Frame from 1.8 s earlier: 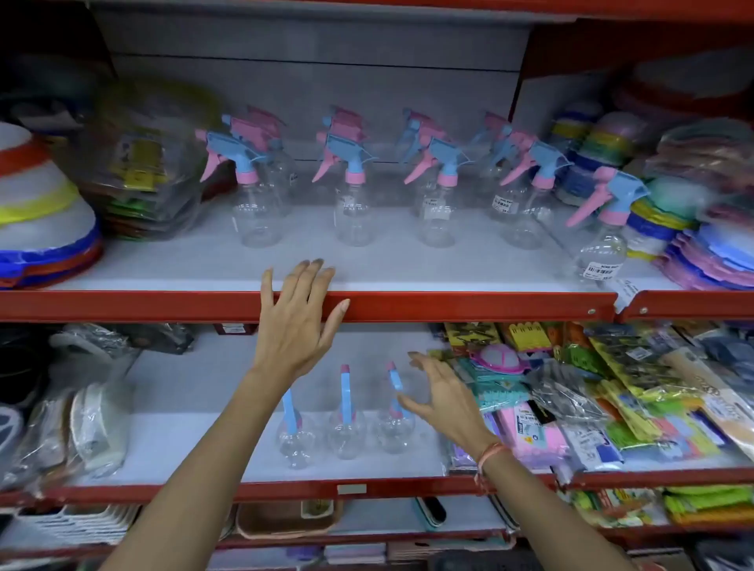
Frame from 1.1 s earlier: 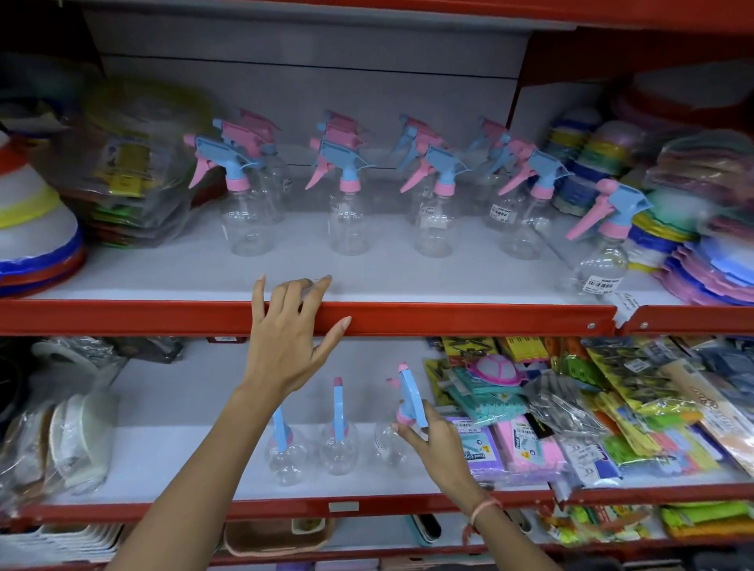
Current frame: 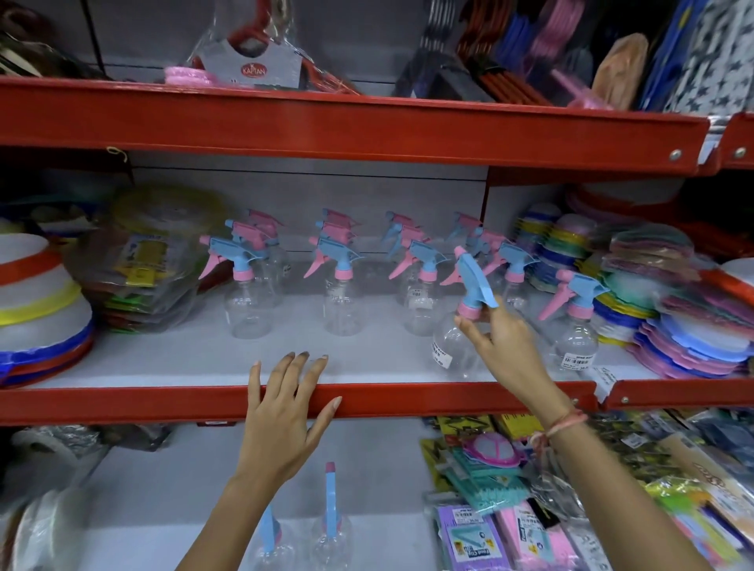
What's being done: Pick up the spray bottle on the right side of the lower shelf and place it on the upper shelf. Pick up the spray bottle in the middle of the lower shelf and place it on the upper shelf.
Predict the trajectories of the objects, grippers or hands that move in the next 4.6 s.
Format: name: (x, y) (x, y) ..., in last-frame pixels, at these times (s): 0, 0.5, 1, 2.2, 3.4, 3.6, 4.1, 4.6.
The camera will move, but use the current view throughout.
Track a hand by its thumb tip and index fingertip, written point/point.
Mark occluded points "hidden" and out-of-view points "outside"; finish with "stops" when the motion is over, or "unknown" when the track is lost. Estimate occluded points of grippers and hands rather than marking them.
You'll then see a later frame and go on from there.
clear spray bottle with blue and pink trigger: (330, 530) (330, 530) (330, 530) (330, 530) (332, 403) (339, 332) (341, 322) (344, 320)
left hand: (333, 398)/(319, 363) (334, 397)/(320, 362) (335, 396)/(321, 360) (267, 397)/(260, 358) stops
right hand: (456, 316)/(470, 300) (433, 334)/(477, 300) (439, 351)/(463, 314) (351, 454)/(362, 432) (338, 396)/(349, 392) (341, 326)/(348, 317) (332, 309)/(346, 299) (313, 362)/(363, 320)

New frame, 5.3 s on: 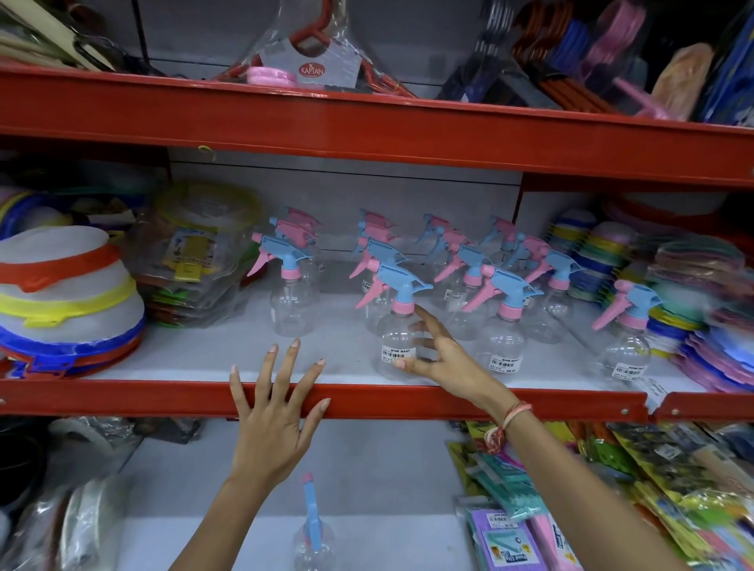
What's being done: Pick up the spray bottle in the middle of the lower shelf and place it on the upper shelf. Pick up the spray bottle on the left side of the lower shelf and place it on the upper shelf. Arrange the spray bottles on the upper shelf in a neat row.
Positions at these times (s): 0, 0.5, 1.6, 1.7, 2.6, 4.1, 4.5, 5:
clear spray bottle with blue and pink trigger: (313, 533) (313, 533) (300, 442) (301, 396) (291, 320) (288, 320) (288, 320) (274, 319)
left hand: (322, 396)/(316, 357) (287, 396)/(271, 351) (248, 403)/(243, 365) (248, 404)/(243, 363) (247, 403)/(242, 359) (234, 344)/(228, 336) (237, 329)/(259, 332) (224, 326)/(256, 330)
right hand: (395, 363)/(411, 307) (337, 445)/(348, 423) (302, 438)/(312, 419) (306, 390)/(314, 374) (262, 334)/(314, 291) (372, 339)/(362, 338) (320, 307)/(312, 318) (293, 309)/(290, 319)

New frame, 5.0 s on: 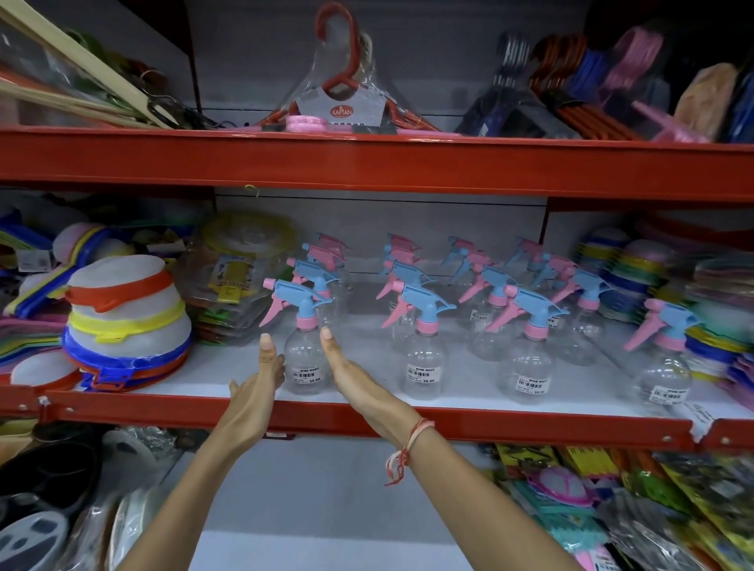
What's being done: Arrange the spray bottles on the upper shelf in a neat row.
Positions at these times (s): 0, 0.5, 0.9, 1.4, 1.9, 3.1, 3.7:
left hand: (262, 343)/(289, 348) (335, 349)/(372, 366) (391, 338)/(392, 345) (379, 341)/(386, 351) (457, 354)/(479, 365) (517, 348)/(503, 349) (657, 336)/(605, 351)
right hand: (323, 328)/(320, 338) (458, 347)/(441, 350) (456, 343)/(454, 390) (445, 341)/(440, 388) (557, 356)/(546, 355) (560, 353)/(538, 355) (724, 362)/(694, 360)

